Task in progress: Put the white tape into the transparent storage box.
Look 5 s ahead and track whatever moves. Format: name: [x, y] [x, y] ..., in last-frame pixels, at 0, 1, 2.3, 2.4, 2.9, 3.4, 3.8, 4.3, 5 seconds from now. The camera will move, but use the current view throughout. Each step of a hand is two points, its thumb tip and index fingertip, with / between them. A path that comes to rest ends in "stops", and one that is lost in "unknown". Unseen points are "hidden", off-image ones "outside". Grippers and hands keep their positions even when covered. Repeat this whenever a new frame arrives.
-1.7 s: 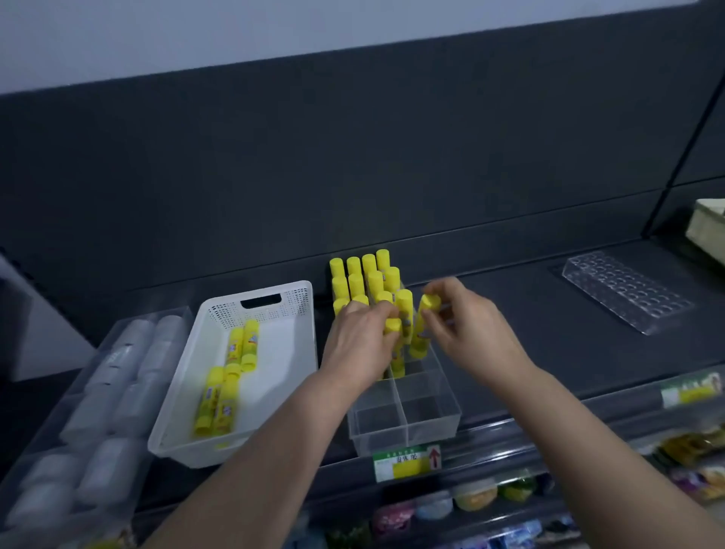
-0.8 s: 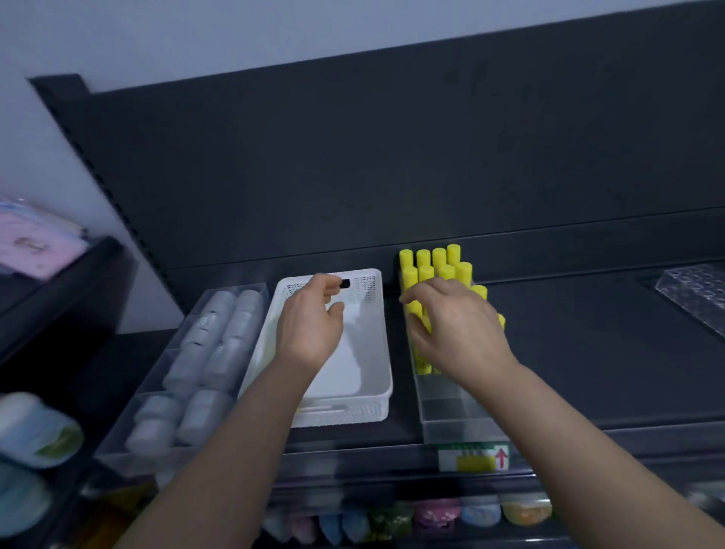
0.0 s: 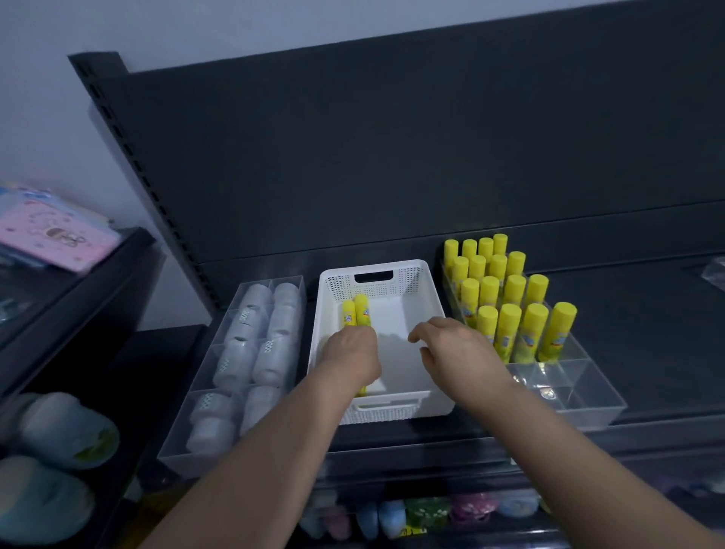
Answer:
yellow glue stick: hidden [310, 308] [505, 368] stops
yellow glue stick: hidden [353, 352] [533, 368] stops
yellow glue stick: [348, 314] [348, 314] [348, 314] [348, 314] [348, 314] [348, 314] [348, 314] [397, 307] [511, 293]
yellow glue stick: [362, 310] [362, 310] [362, 310] [362, 310] [362, 310] [362, 310] [384, 334] [405, 326] [605, 302]
left hand: [363, 356]/[362, 346] [314, 281]/[313, 265] [499, 337]/[483, 312] [484, 338]/[472, 314] [353, 330]/[351, 315] [318, 304]/[321, 291] [327, 282]/[333, 271] [357, 322]/[364, 310] [511, 269]/[504, 242]
right hand: [429, 340]/[406, 326] [349, 349]/[343, 316] [534, 366]/[524, 331] [535, 371]/[524, 333] [440, 330]/[428, 312] [363, 310]/[356, 304] [375, 329]/[370, 298] [400, 326]/[409, 291] [593, 304]/[612, 255]

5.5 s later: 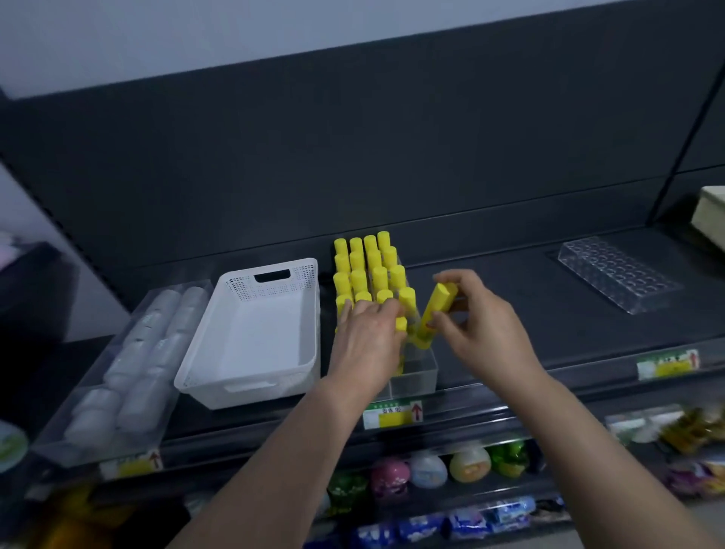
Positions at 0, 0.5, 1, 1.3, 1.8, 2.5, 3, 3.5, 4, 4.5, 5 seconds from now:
yellow glue stick: [434, 314] [418, 340] [414, 342] [404, 342] [386, 341] [386, 341] hidden hidden hidden hidden hidden
white perforated basket: [256, 333] [256, 333] [256, 333] [256, 333] [260, 332] [236, 260] [510, 284] outside outside outside outside
left hand: [407, 328]/[405, 306] [358, 320]/[358, 304] [349, 326]/[349, 309] [263, 332]/[268, 313] [190, 360]/[199, 350] [167, 295]/[161, 270] [445, 302]/[428, 267] outside outside outside outside
right hand: [434, 316]/[435, 281] [418, 344]/[409, 311] [410, 345]/[417, 298] [376, 327]/[362, 309] [289, 344]/[309, 318] [260, 280]/[280, 252] [572, 335]/[624, 297] outside outside outside outside

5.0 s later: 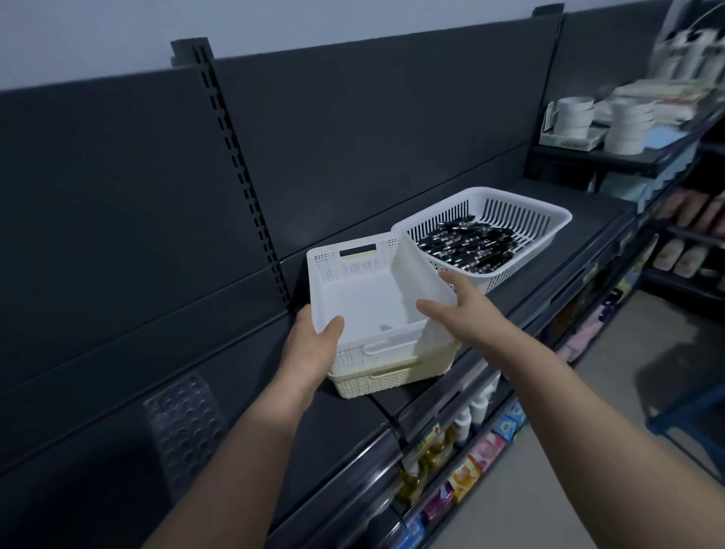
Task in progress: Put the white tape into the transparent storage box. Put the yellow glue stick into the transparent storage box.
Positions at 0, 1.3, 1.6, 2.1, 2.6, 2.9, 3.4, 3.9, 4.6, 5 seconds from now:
white perforated basket: [376, 303] [613, 192] [599, 165] [549, 175] [523, 182] stops
pale yellow basket: [393, 374] [648, 243] [622, 199] [581, 199] [569, 221] stops
white slotted basket of black pens: [481, 238] [481, 238] [481, 238] [481, 238] [481, 238] [481, 238] [477, 240] [459, 244] [329, 355] [306, 364]
left hand: [337, 316]/[328, 301] [600, 186]/[611, 172] [594, 146]/[582, 133] [572, 150]/[545, 141] [559, 174]/[544, 168] [509, 205]/[496, 203] [457, 251]/[425, 243] [442, 249]/[408, 243] [285, 385]/[233, 383] [224, 403]/[189, 397]
right hand: [419, 298]/[440, 270] [719, 195]/[724, 171] [680, 152]/[683, 135] [622, 156]/[618, 142] [589, 158]/[581, 143] [542, 193]/[527, 176] [521, 213]/[522, 189] [511, 202]/[513, 189] [403, 296]/[405, 266] [366, 317]/[362, 282]

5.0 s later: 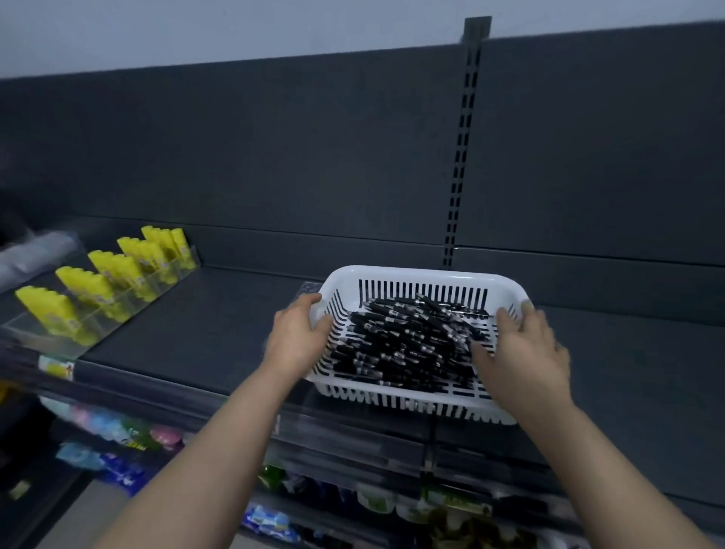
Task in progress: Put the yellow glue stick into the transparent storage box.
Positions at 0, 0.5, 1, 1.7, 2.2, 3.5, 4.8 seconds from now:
white slotted basket of black pens: [417, 343] [433, 348] stops
clear pen rack with holes: [306, 291] [306, 291] [303, 325] [257, 325] stops
black pen: hidden hidden hidden hidden hidden [368, 276] [249, 259]
left hand: [328, 312]/[318, 293] [248, 321]/[257, 300] [289, 316]/[302, 286] [245, 317]/[258, 291] [321, 316]/[318, 286] [367, 269]/[374, 263] [244, 239]/[246, 232]
right hand: [476, 340]/[503, 308] [340, 311]/[342, 304] [310, 295]/[320, 306] [276, 296]/[286, 306] [375, 336]/[378, 333] [419, 358]/[418, 344] [273, 234]/[271, 221]

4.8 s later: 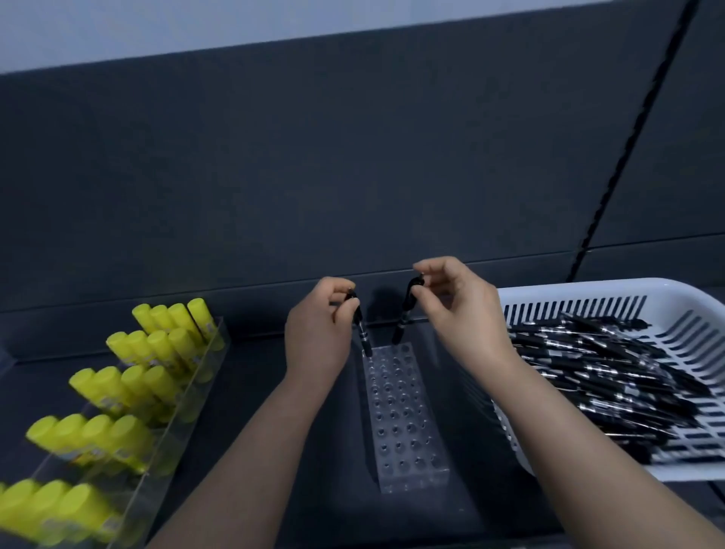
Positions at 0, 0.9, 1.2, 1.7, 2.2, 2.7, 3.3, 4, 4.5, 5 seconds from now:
black pen: [407, 309] [377, 328] stops
black pen: hidden hidden hidden hidden hidden [601, 332] [423, 297] [385, 318] [389, 329] [392, 323]
black pen: hidden hidden hidden hidden hidden hidden [514, 312] [430, 316] [406, 307] [405, 324]
left hand: [352, 299]/[352, 288] [364, 316]/[360, 293] [364, 312]/[369, 286] [591, 377]/[592, 366] [622, 427]/[617, 397] [607, 337]/[613, 319] [413, 268]/[416, 257] [385, 287]/[383, 276] [393, 308]/[388, 278] [379, 298]/[371, 274]
right hand: [418, 287]/[414, 269] [374, 316]/[372, 288] [437, 323]/[430, 302] [683, 370]/[662, 357] [699, 392]/[674, 379] [657, 430]/[639, 405] [530, 296]/[536, 281] [439, 296]/[433, 278] [411, 286]/[403, 267] [404, 311]/[398, 284]

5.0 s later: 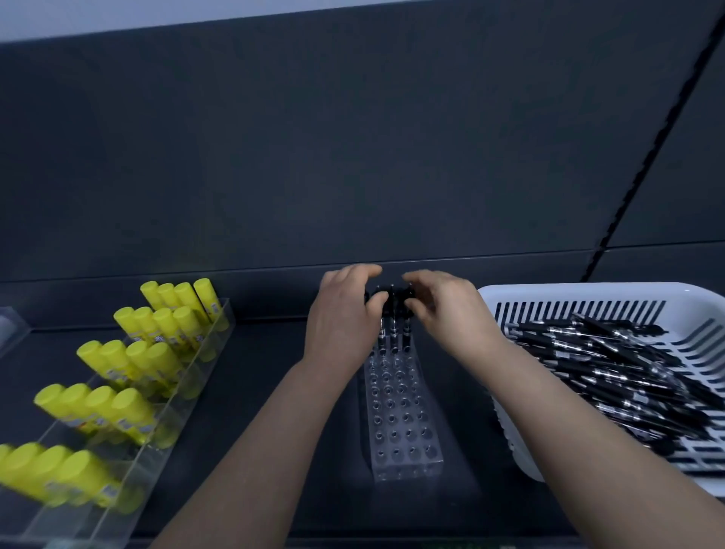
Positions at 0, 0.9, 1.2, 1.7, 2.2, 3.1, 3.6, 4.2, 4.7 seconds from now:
black pen: hidden hidden hidden [585, 333] [515, 318] [367, 324] stops
black pen: hidden hidden hidden hidden [599, 362] [432, 319] [393, 313] [379, 323] [379, 323]
left hand: [382, 287]/[376, 263] [603, 388]/[608, 382] [623, 443]/[626, 423] [618, 330]/[638, 309] [529, 278]/[535, 260] [367, 303]/[366, 281] [368, 317]/[358, 293] [338, 312]/[345, 297] [512, 353]/[525, 343]
right hand: [408, 302]/[403, 274] [703, 389]/[680, 373] [706, 397]/[684, 384] [678, 420]/[664, 407] [643, 364]/[646, 360] [441, 301]/[445, 281] [398, 294]/[399, 274] [380, 316]/[391, 289] [620, 363]/[609, 354]

